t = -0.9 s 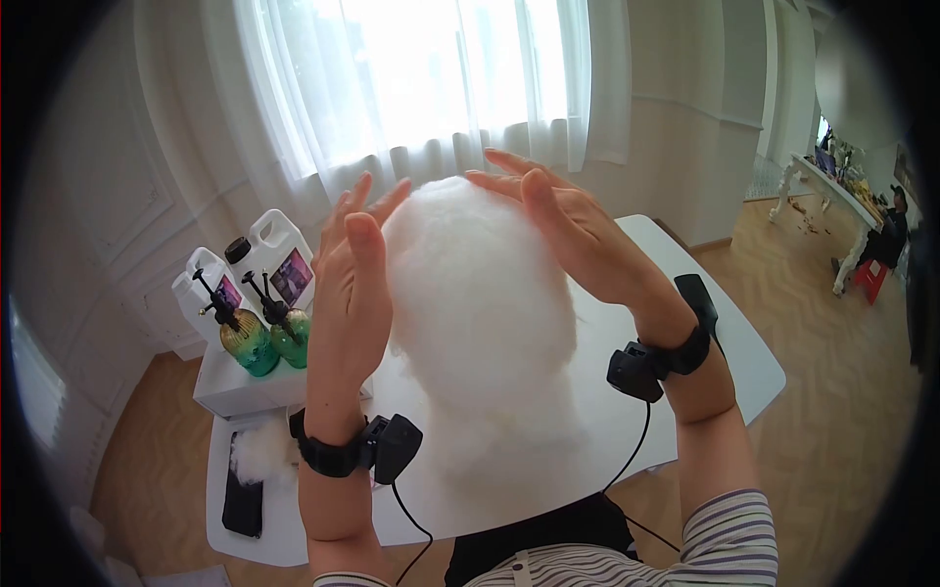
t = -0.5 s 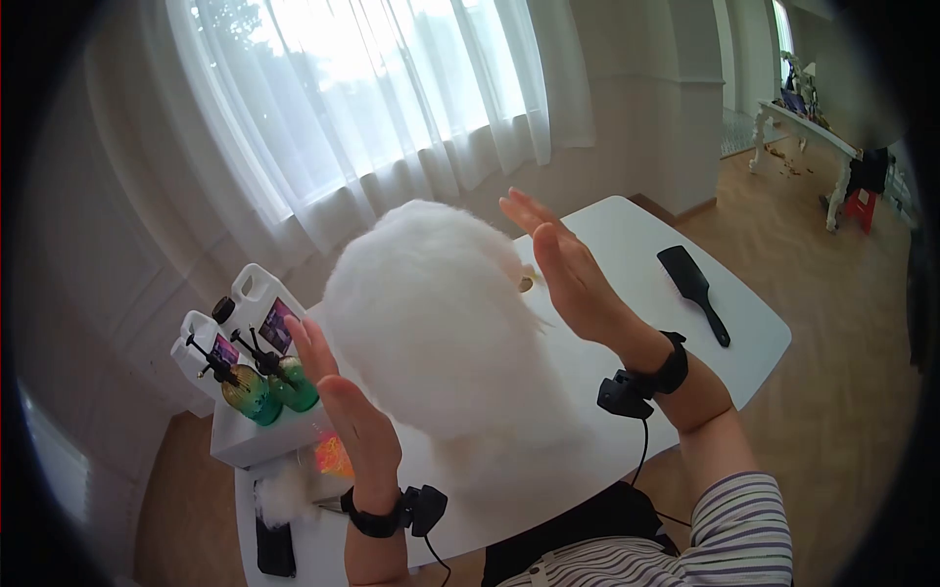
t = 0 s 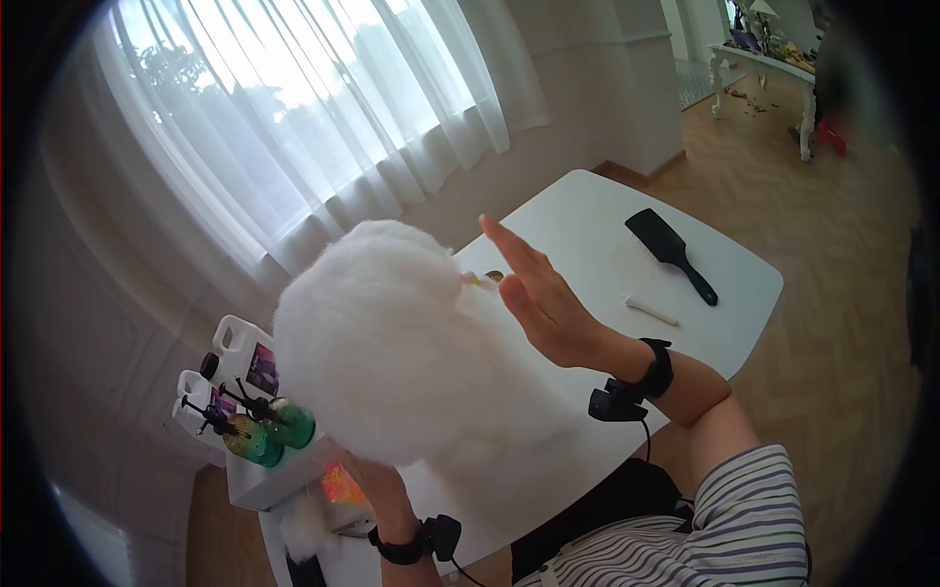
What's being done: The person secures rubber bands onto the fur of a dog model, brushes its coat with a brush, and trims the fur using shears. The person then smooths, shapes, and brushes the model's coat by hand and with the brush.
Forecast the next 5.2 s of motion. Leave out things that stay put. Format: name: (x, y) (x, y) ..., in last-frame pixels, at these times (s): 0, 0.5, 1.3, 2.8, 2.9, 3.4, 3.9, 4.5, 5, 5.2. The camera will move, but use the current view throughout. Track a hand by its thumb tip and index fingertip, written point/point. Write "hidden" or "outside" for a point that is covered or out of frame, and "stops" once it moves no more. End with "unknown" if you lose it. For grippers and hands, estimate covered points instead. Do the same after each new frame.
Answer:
small white pen-like tube: (652, 313) (652, 313) (652, 313) (652, 313) (652, 313) (652, 313) (652, 313) (652, 313) (652, 313) (570, 299)
left hand: (356, 424)/(343, 405) (445, 445)/(428, 420) (459, 455)/(469, 428) (409, 464)/(370, 430) (415, 458)/(385, 420) (402, 440)/(375, 409) (387, 427)/(408, 423) (441, 452)/(439, 436) (399, 439)/(405, 424) (391, 426)/(395, 412)
right hand: (493, 294)/(476, 241) (496, 405)/(483, 336) (516, 424)/(495, 412) (533, 379)/(525, 363) (546, 353)/(538, 337) (560, 312)/(546, 303) (572, 324)/(560, 319) (575, 334)/(576, 300) (640, 318)/(634, 295) (567, 319)/(558, 304)

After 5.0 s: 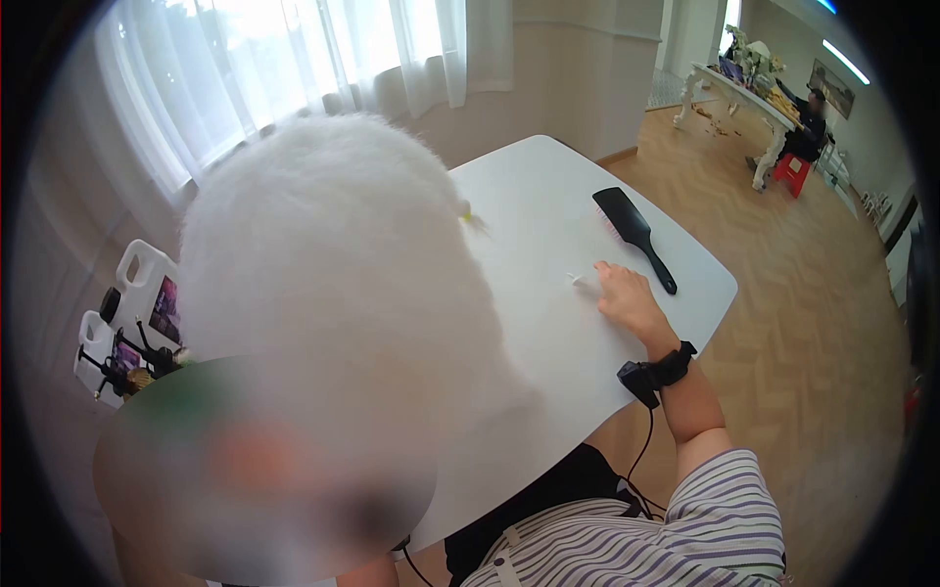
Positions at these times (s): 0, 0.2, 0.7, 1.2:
small white pen-like tube: (587, 288) (554, 259) (511, 257) (540, 259)
left hand: (321, 403)/(327, 385) (313, 387)/(318, 370) (298, 370)/(298, 355) (269, 435)/(262, 419)
right hand: (601, 294)/(598, 269) (546, 281)/(538, 262) (506, 250)/(495, 257) (543, 272)/(545, 265)

